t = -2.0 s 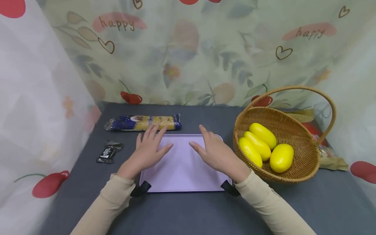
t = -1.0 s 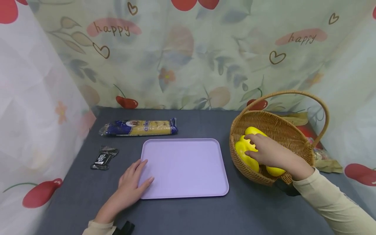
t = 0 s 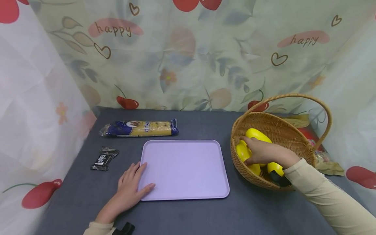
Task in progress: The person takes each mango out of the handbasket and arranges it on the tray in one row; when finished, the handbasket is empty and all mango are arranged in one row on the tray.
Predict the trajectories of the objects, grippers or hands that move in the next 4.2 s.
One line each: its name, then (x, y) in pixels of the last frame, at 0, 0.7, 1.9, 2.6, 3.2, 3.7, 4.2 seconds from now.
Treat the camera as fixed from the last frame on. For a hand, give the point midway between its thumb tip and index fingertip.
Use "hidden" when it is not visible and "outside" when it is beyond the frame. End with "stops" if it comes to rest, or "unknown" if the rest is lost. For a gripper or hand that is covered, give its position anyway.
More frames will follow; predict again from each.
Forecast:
yellow mango: (247, 158) (247, 159) (259, 148) (253, 147) (204, 148) (174, 152) (160, 157)
right hand: (240, 151) (240, 154) (253, 139) (248, 139) (202, 141) (172, 143) (159, 147)

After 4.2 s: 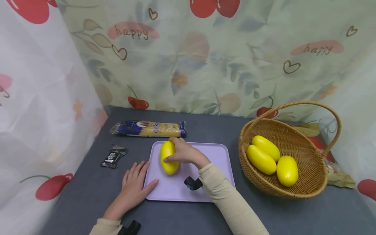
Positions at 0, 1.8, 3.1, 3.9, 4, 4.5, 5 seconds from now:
yellow mango: (169, 157) (160, 153) stops
right hand: (168, 148) (162, 153) (225, 160) (252, 150) (253, 151) (257, 156) (258, 156)

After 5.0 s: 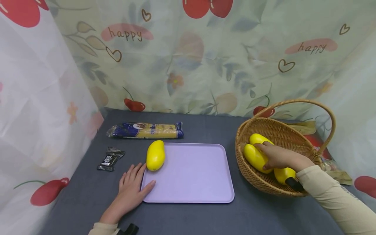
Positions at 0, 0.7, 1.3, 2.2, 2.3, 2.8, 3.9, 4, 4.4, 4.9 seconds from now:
yellow mango: (257, 159) (257, 157) (258, 155) (268, 149) (264, 151) (239, 150) (187, 157) (186, 157) (182, 155) (177, 155)
right hand: (255, 156) (253, 152) (255, 152) (265, 146) (263, 148) (241, 149) (190, 152) (189, 151) (185, 150) (181, 150)

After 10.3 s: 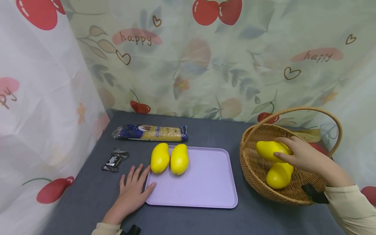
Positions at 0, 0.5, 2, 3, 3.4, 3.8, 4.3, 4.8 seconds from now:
yellow mango: (273, 151) (278, 155) (206, 161) (201, 161) (199, 161) stops
right hand: (270, 146) (277, 152) (208, 159) (205, 160) (202, 159) (200, 159) (202, 157) (228, 159)

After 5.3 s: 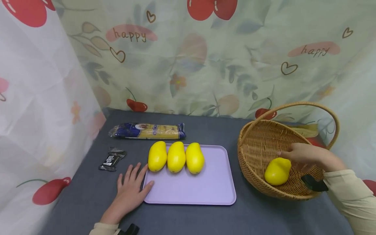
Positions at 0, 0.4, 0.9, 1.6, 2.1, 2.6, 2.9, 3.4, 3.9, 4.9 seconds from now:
yellow mango: (277, 171) (275, 169) (273, 165) (274, 165) (272, 155) (271, 151) (267, 154) (251, 158) (222, 165) hidden
right hand: (275, 154) (273, 156) (266, 158) (267, 161) (265, 152) (264, 150) (262, 152) (246, 156) (220, 162) unknown

